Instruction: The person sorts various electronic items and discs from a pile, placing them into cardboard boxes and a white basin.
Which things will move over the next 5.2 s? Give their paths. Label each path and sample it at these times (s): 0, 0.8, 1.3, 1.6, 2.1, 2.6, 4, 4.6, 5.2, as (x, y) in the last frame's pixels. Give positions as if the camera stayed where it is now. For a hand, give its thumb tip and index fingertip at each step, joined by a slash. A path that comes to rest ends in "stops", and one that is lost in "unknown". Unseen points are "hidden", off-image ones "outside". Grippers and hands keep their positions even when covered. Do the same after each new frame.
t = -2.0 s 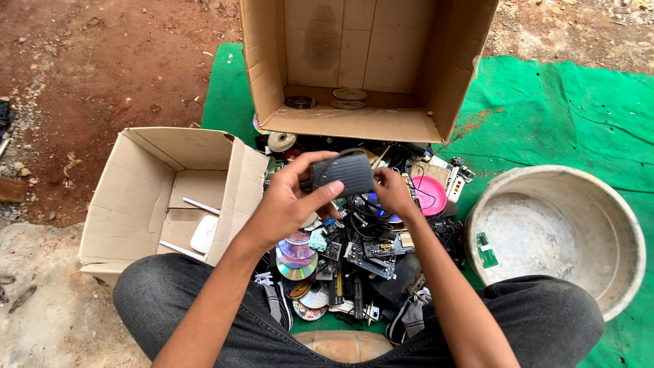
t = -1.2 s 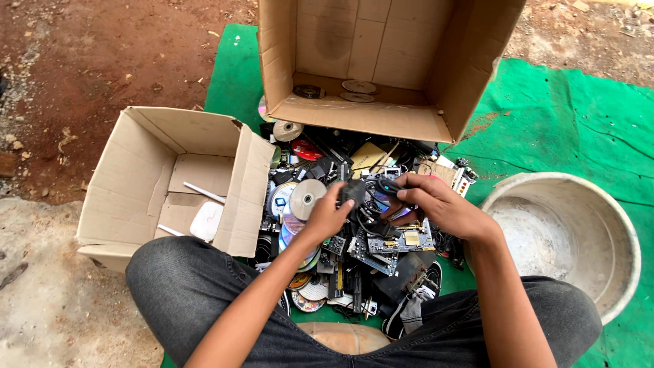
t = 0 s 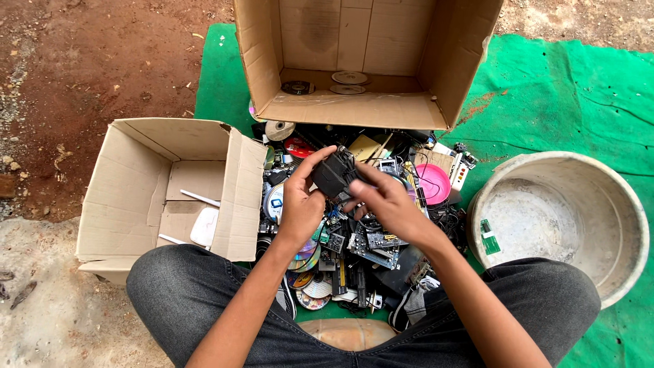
small black power adapter with cord: (334, 175) (340, 158) (370, 121) (379, 114) (389, 71) stops
ribbed black power adapter with cord: hidden hidden (346, 189) (346, 189) (346, 189) (346, 189) (357, 156) (339, 173) (346, 197)
left hand: (326, 190)/(333, 147) (353, 175)/(336, 132) (375, 132)/(371, 96) (382, 114)/(379, 101) (380, 115)/(386, 111) (354, 153)/(365, 147) (346, 166)/(346, 138) (335, 206)/(324, 133) (349, 242)/(355, 167)
right hand: (352, 183)/(344, 163) (362, 178)/(361, 147) (382, 118)/(388, 108) (392, 110)/(391, 110) (400, 110)/(395, 105) (378, 152)/(373, 145) (363, 201)/(351, 178) (369, 208)/(358, 200) (381, 206)/(379, 169)

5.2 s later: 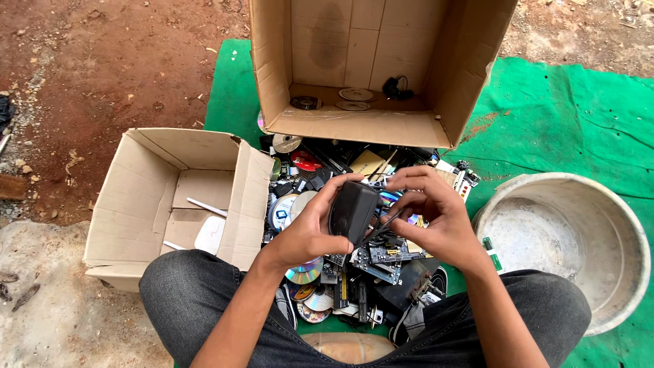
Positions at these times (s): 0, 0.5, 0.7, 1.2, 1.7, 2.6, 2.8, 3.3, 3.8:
ribbed black power adapter with cord: (353, 212) (361, 214) (360, 217) (347, 208) (332, 188) (350, 208) (351, 210) (357, 219) (344, 214)
left hand: (355, 256)/(363, 183) (357, 230)/(366, 186) (368, 233)/(371, 191) (328, 187)/(359, 169) (349, 193)/(319, 169) (369, 230)/(353, 173) (375, 234)/(344, 187) (376, 240)/(335, 200) (356, 236)/(316, 186)
right hand: (386, 222)/(386, 186) (378, 229)/(378, 200) (380, 230)/(376, 203) (383, 201)/(377, 190) (364, 225)/(350, 203) (395, 223)/(388, 216) (393, 212)/(394, 208) (387, 211)/(395, 209) (398, 210)/(374, 214)

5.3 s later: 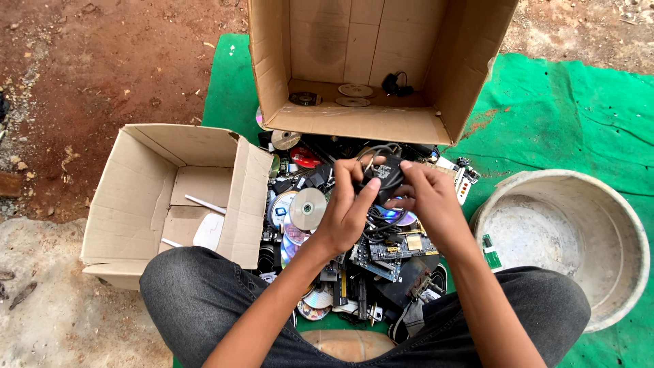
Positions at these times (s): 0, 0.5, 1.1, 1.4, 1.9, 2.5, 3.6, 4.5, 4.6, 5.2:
ribbed black power adapter with cord: (382, 177) (368, 114) (372, 83) stops
green and yellow labelled disc: (308, 209) (308, 209) (308, 209) (308, 208) (308, 207) (309, 206) (344, 172) (364, 183) (362, 183) (484, 175)
left hand: (374, 182)/(359, 186) (363, 115)/(354, 101) (361, 104)/(362, 96) (365, 125)/(369, 125) (347, 207)/(354, 205) (310, 192)/(312, 185) (317, 167)/(308, 155) (337, 213)/(336, 164) (341, 217)/(337, 160) (454, 205)/(450, 147)
right hand: (404, 164)/(389, 172) (380, 110)/(387, 108) (389, 108)/(385, 107) (378, 125)/(373, 121) (375, 211)/(366, 203) (336, 187)/(330, 182) (363, 199)/(358, 194) (377, 222)/(402, 163) (378, 223)/(401, 163) (523, 209)/(527, 160)

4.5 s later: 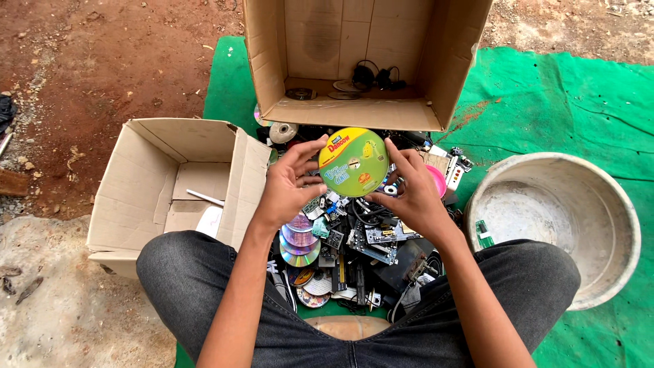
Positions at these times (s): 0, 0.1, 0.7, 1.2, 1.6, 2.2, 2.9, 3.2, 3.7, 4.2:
green and yellow labelled disc: (354, 162) (352, 162) (470, 152) (509, 214) (491, 230) (485, 226) stops
green rectangular circuit board: (327, 189) (327, 189) (327, 189) (327, 189) (327, 189) (327, 189) (327, 189) (320, 187) (318, 194) (358, 154)
left hand: (329, 190)/(327, 143) (333, 194)/(327, 139) (441, 182)/(435, 128) (500, 222)/(491, 189) (492, 230)/(486, 221) (463, 168)/(462, 175) (316, 178)/(320, 176) (311, 197)/(310, 195) (306, 196)/(305, 195) (326, 141)/(324, 130)
right hand: (367, 198)/(389, 141) (368, 199)/(388, 141) (504, 181)/(507, 136) (525, 232)/(532, 216) (500, 249)/(505, 238) (506, 171)/(496, 165) (337, 175)/(329, 168) (323, 173)/(317, 173) (324, 181)/(326, 179) (373, 155)/(378, 127)

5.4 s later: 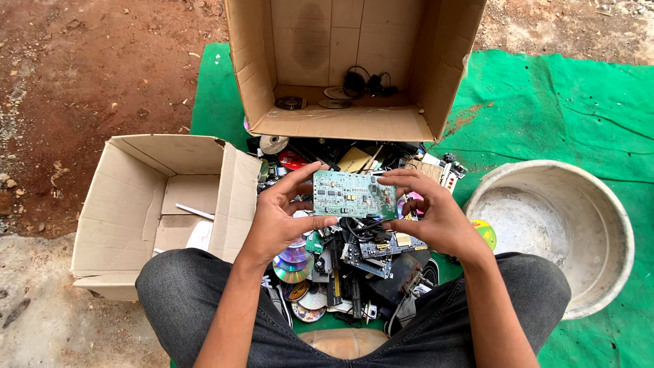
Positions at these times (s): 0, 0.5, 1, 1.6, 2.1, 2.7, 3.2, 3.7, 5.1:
green rectangular circuit board: (354, 194) (353, 193) (351, 192) (350, 186) (348, 184) (461, 173) (500, 236) (485, 243) (467, 230)
left hand: (339, 225)/(322, 162) (330, 223)/(314, 162) (333, 215)/(313, 161) (312, 181)/(318, 195) (325, 191)/(319, 164) (413, 184)/(412, 144) (479, 223)/(487, 214) (485, 235)/(484, 233) (305, 201)/(309, 200)
right hand: (384, 227)/(380, 178) (383, 225)/(385, 175) (380, 225)/(378, 186) (397, 180)/(384, 195) (378, 195)/(369, 177) (508, 198)/(515, 156) (520, 253)/(531, 243) (490, 252)/(495, 245) (329, 178)/(333, 169)

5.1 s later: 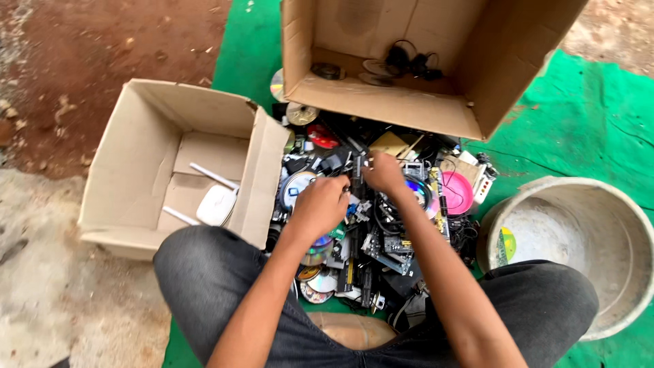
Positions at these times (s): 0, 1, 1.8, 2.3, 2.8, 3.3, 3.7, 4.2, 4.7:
long black laptop battery: (359, 174) (422, 156) (419, 172) (396, 191) (398, 191) (397, 187) (356, 164) (233, 156) (230, 183)
left hand: (346, 194)/(348, 193) (372, 207)/(348, 167) (367, 184)/(351, 155) (330, 158)/(320, 197) (325, 164)/(325, 192) (323, 159)/(324, 172) (295, 161)/(291, 135) (201, 192)/(195, 179) (233, 223)/(232, 211)
right hand: (362, 167)/(367, 158) (448, 132)/(482, 97) (516, 175)/(500, 160) (473, 182)/(476, 222) (479, 184)/(485, 227) (481, 182)/(476, 225) (441, 170)/(432, 165) (285, 118)/(279, 110) (224, 151)/(231, 135)

